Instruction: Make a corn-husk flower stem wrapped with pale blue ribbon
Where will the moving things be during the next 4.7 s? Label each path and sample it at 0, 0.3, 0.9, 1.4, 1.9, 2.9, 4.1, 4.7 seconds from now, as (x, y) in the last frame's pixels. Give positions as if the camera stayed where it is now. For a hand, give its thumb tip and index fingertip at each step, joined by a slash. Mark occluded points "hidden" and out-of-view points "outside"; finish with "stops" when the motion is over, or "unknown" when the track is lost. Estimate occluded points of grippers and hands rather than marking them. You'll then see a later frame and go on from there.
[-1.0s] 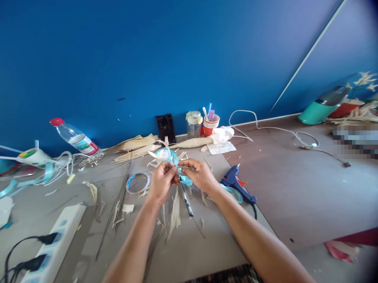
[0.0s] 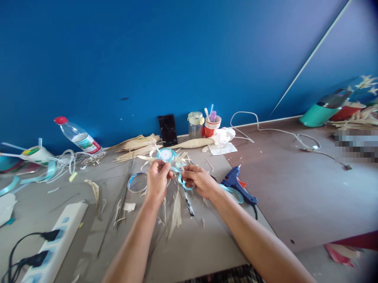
corn-husk flower stem: (171, 166) (172, 166) (175, 165) (179, 165) stops
pale blue ribbon strip: (184, 182) (184, 175) (214, 187) (188, 183) (188, 183) (186, 184) (204, 194) (203, 195)
left hand: (172, 163)/(166, 165) (171, 163)/(167, 165) (178, 166)/(174, 167) (183, 171)/(179, 164) (185, 171)/(184, 173) (183, 170)/(184, 169) (182, 168)/(181, 169) (184, 169)/(182, 171)
right hand: (180, 173)/(183, 173) (176, 177)/(175, 176) (180, 171)/(177, 171) (186, 169)/(184, 170) (186, 171)/(184, 173) (182, 168)/(185, 174) stops

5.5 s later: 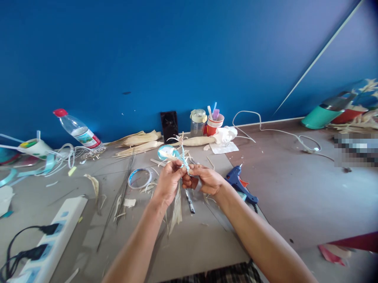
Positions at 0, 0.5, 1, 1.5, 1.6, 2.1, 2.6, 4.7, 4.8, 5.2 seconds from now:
pale blue ribbon strip: (206, 193) (207, 190) (201, 183) (206, 186) (206, 187) (195, 180) (191, 180) stops
left hand: (188, 167)/(182, 166) (188, 166)/(192, 165) (189, 166)/(193, 168) (190, 170)/(193, 174) (190, 170)/(191, 174) (190, 167)/(189, 167) (183, 164)/(182, 167) (184, 166)/(177, 163) unknown

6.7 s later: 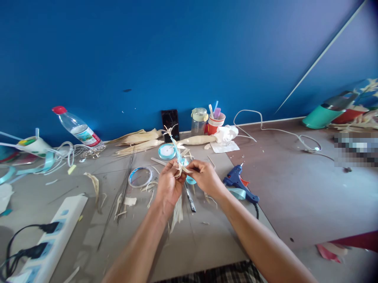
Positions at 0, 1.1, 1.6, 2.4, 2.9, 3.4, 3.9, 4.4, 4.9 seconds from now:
corn-husk flower stem: (179, 160) (182, 160) (186, 161) (187, 162) (187, 161) (182, 159) stops
pale blue ribbon strip: (191, 180) (192, 177) (198, 189) (198, 190) (197, 182) (190, 181) (192, 178) (192, 177) (187, 163)
left hand: (182, 165)/(178, 164) (180, 164)/(179, 163) (194, 170)/(189, 172) (194, 170)/(188, 172) (192, 166)/(187, 169) (184, 163)/(179, 168) (182, 163)/(177, 168) (181, 163)/(175, 167) (180, 163)/(178, 165)
right hand: (186, 171)/(185, 173) (193, 165)/(187, 161) (190, 165)/(184, 168) (192, 166)/(184, 166) (197, 162)/(193, 158) (188, 170)/(187, 173) (189, 165)/(188, 170) (187, 166)/(187, 170) (187, 171)/(184, 178)

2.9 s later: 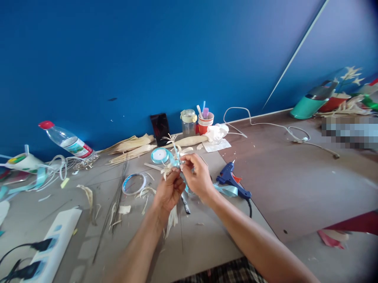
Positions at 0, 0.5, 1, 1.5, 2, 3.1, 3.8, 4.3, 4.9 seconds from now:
pale blue ribbon strip: (186, 185) (181, 184) (182, 181) (181, 180) (176, 166) (182, 178) (184, 179) (184, 180) (182, 182)
left hand: (181, 169)/(177, 173) (173, 167)/(169, 172) (171, 167)/(167, 172) (170, 167)/(165, 172) (170, 167)/(168, 169) (173, 167)/(169, 171) (178, 168)/(171, 174) (178, 168)/(171, 175) (180, 169)/(174, 175)
right hand: (185, 165)/(181, 161) (178, 173)/(177, 176) (177, 168)/(178, 174) (175, 170)/(176, 173) (175, 174)/(174, 181) (182, 166)/(175, 163) (180, 166)/(178, 165) (181, 165)/(180, 164) (181, 168)/(178, 168)

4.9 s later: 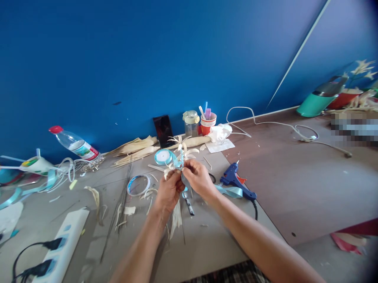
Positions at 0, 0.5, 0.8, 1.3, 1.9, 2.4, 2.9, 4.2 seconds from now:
left hand: (183, 170)/(177, 177) (181, 173)/(182, 179) (181, 172)/(181, 178) (179, 169)/(174, 174) (178, 174)/(177, 171) (179, 177)/(181, 177) (178, 178)/(181, 173) (177, 169)/(172, 173)

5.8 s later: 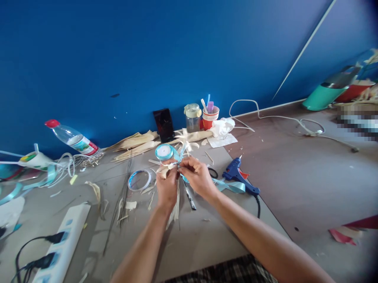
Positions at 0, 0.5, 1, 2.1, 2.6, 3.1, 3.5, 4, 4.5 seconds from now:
corn-husk flower stem: (178, 160) (184, 158) (184, 157) (173, 162) (173, 162) (173, 163) (174, 162) (173, 162) (169, 161)
pale blue ribbon strip: (185, 178) (186, 177) (186, 179) (185, 180) (185, 179) (186, 177) (188, 179) (190, 186) (186, 181)
left hand: (177, 166)/(176, 163) (179, 171)/(186, 157) (183, 167)/(184, 163) (178, 165)/(177, 165) (178, 166)/(176, 167) (179, 168)/(176, 165) (178, 168)/(175, 165) (178, 168)/(175, 164) (175, 165)/(172, 161)
right hand: (181, 169)/(179, 171) (182, 164)/(183, 164) (183, 162)/(187, 164) (176, 172)/(182, 173) (177, 169)/(183, 172) (179, 167)/(184, 171) (181, 171)/(185, 172) (180, 173)/(185, 175) (180, 171)/(178, 171)

